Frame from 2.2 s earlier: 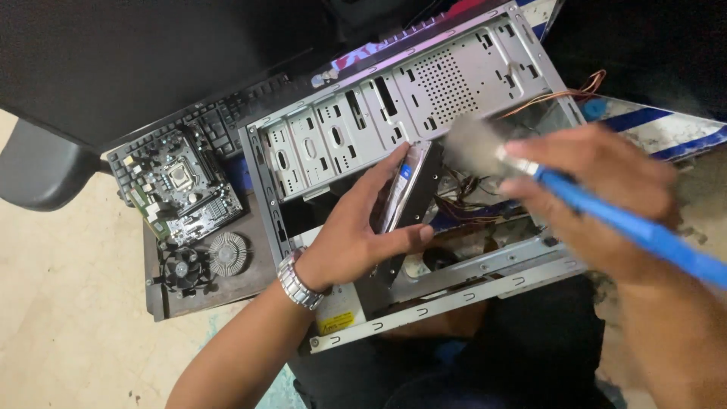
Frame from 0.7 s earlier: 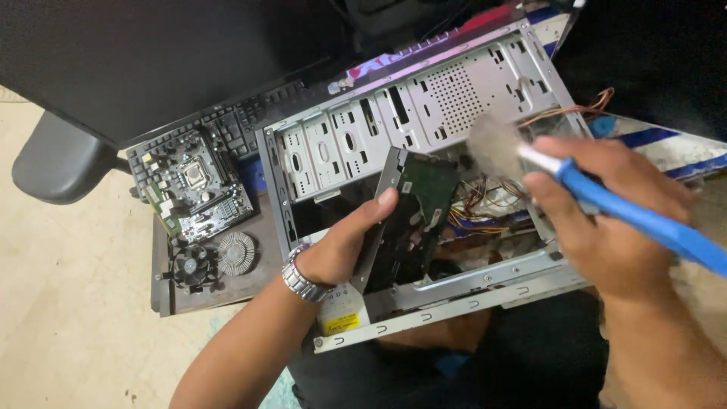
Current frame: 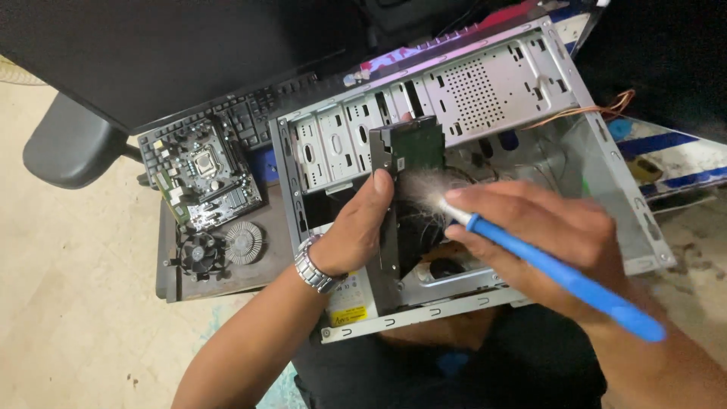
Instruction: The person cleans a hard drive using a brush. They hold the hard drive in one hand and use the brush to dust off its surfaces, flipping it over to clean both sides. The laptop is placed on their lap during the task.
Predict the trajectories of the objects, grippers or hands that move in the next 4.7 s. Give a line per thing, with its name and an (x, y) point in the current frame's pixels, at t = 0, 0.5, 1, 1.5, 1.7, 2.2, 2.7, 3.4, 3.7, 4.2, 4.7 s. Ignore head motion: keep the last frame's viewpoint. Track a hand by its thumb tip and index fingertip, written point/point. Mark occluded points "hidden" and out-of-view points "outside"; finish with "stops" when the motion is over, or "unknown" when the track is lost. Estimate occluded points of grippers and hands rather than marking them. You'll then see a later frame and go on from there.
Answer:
hard drive: (409, 191) (396, 176) (372, 168) (361, 178) (356, 178) (370, 191) (362, 179) (388, 183) (396, 200) (387, 210) (426, 215)
blue-handled brush: (523, 250) (554, 214) (556, 260) (545, 236) (557, 268) (515, 252) (529, 285) (519, 329) (500, 326) (521, 257) (670, 182)
left hand: (379, 169)/(428, 167) (410, 213)/(373, 100) (386, 204)/(392, 116) (349, 196)/(394, 125) (346, 201)/(386, 123) (375, 241)/(397, 139) (370, 222)/(399, 145) (387, 201)/(420, 145) (374, 168)/(438, 191) (362, 181)/(437, 185) (409, 278)/(422, 204)
right hand: (459, 230)/(466, 194) (482, 233)/(471, 197) (483, 257)/(472, 227) (487, 226)/(483, 201) (492, 240)/(491, 219) (473, 226)/(457, 208) (472, 261)/(449, 250) (451, 313)/(429, 295) (468, 290)/(452, 262) (499, 270)/(481, 241) (634, 211)/(637, 171)

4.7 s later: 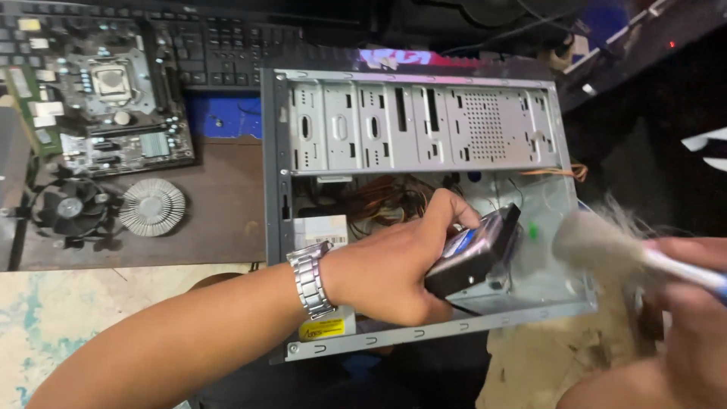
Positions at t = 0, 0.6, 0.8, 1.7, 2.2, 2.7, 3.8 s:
hard drive: (475, 250) (478, 270) (475, 272) (469, 275) (470, 254) (440, 222) (461, 163)
blue-handled brush: (682, 270) (692, 236) (649, 248) (632, 323) (654, 227) (613, 290) (683, 227)
left hand: (445, 314)/(467, 236) (429, 314)/(478, 244) (433, 312)/(478, 243) (437, 324)/(475, 253) (443, 317)/(471, 244) (421, 223)/(426, 196) (447, 161)/(444, 175)
right hand: (650, 287)/(648, 252) (640, 253)/(619, 233) (604, 250)/(603, 223) (595, 317)/(578, 262) (620, 228)/(612, 204) (557, 291)/(563, 260) (625, 224)/(631, 191)

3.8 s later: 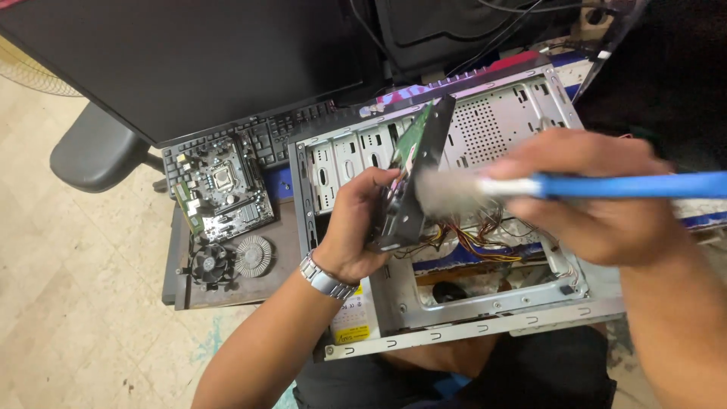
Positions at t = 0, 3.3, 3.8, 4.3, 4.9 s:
hard drive: (413, 174) (396, 178) (414, 179) (376, 179) (385, 197)
blue-handled brush: (574, 186) hidden (570, 76) (500, 154) (534, 134)
left hand: (396, 176)/(405, 187) (395, 239)/(377, 127) (418, 244)/(403, 132) (348, 164)/(395, 169) (374, 193)/(412, 181)

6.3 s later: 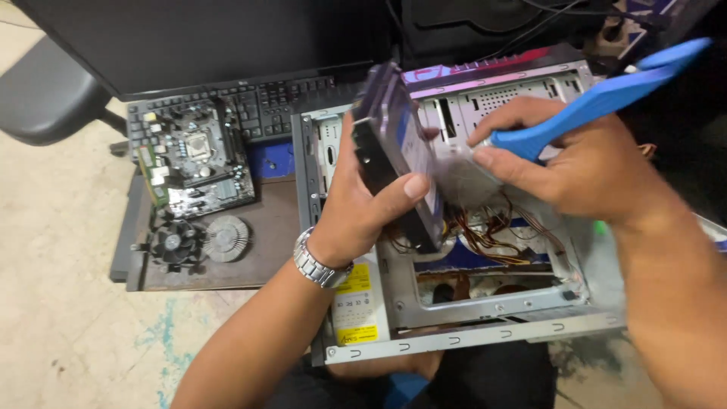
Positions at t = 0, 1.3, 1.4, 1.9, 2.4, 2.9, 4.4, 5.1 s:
hard drive: (400, 157) (406, 162) (406, 166) (405, 156) (383, 145) (362, 138) (367, 49) (330, 30)
blue-handled brush: (568, 119) (586, 122) (608, 110) (685, 62) (591, 63) (542, 88) (596, 12) (512, 70)
left hand: (423, 183)/(398, 105) (427, 227)/(368, 83) (428, 237)/(389, 97) (441, 224)/(377, 92) (433, 211)/(355, 87) (422, 196)/(338, 86) (348, 9)/outside outside
right hand: (479, 156)/(475, 145) (514, 147)/(510, 118) (558, 138)/(554, 95) (625, 61)/(637, 61) (564, 92)/(589, 77) (500, 110)/(508, 106) (545, 23)/(565, 14) (465, 131)/(452, 123)

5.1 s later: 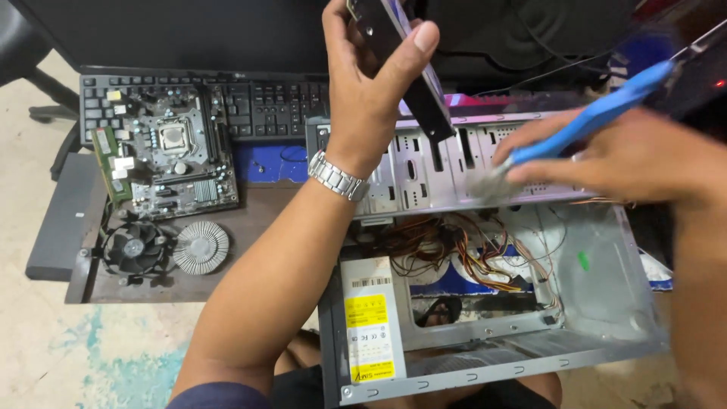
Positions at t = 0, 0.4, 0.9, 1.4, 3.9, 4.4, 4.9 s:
hard drive: (407, 62) (404, 55) (323, 36) (405, 73) (446, 77) (461, 64) (443, 81)
blue-handled brush: (568, 131) (502, 156) (467, 142) (465, 202) hidden (637, 121) (617, 131)
left hand: (429, 37)/outside (421, 31)/outside (309, 18)/outside (354, 67)/(345, 48) (489, 92)/(424, 15) (502, 104)/(435, 8) (481, 99)/(424, 27)
right hand: (512, 181)/(492, 166) (475, 181)/(459, 157) (443, 173)/(413, 161) (450, 226)/(420, 209) unknown

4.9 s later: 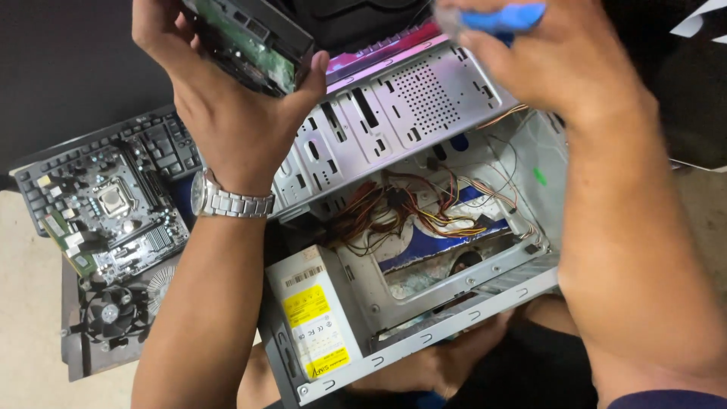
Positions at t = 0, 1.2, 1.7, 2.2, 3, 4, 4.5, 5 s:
hard drive: (252, 43) hidden hidden hidden (334, 70) (317, 64) (315, 64) (323, 74)
blue-handled brush: (491, 20) (349, 143) (253, 173) (369, 82) (483, 54) (472, 54) (520, 13) outside
right hand: (470, 46)/(446, 30) (347, 153)/(302, 142) (267, 185)/(230, 199) (362, 141)/(360, 128) (458, 88)/(444, 67) (433, 82)/(430, 68) (483, 39)/(474, 23) (494, 1)/outside

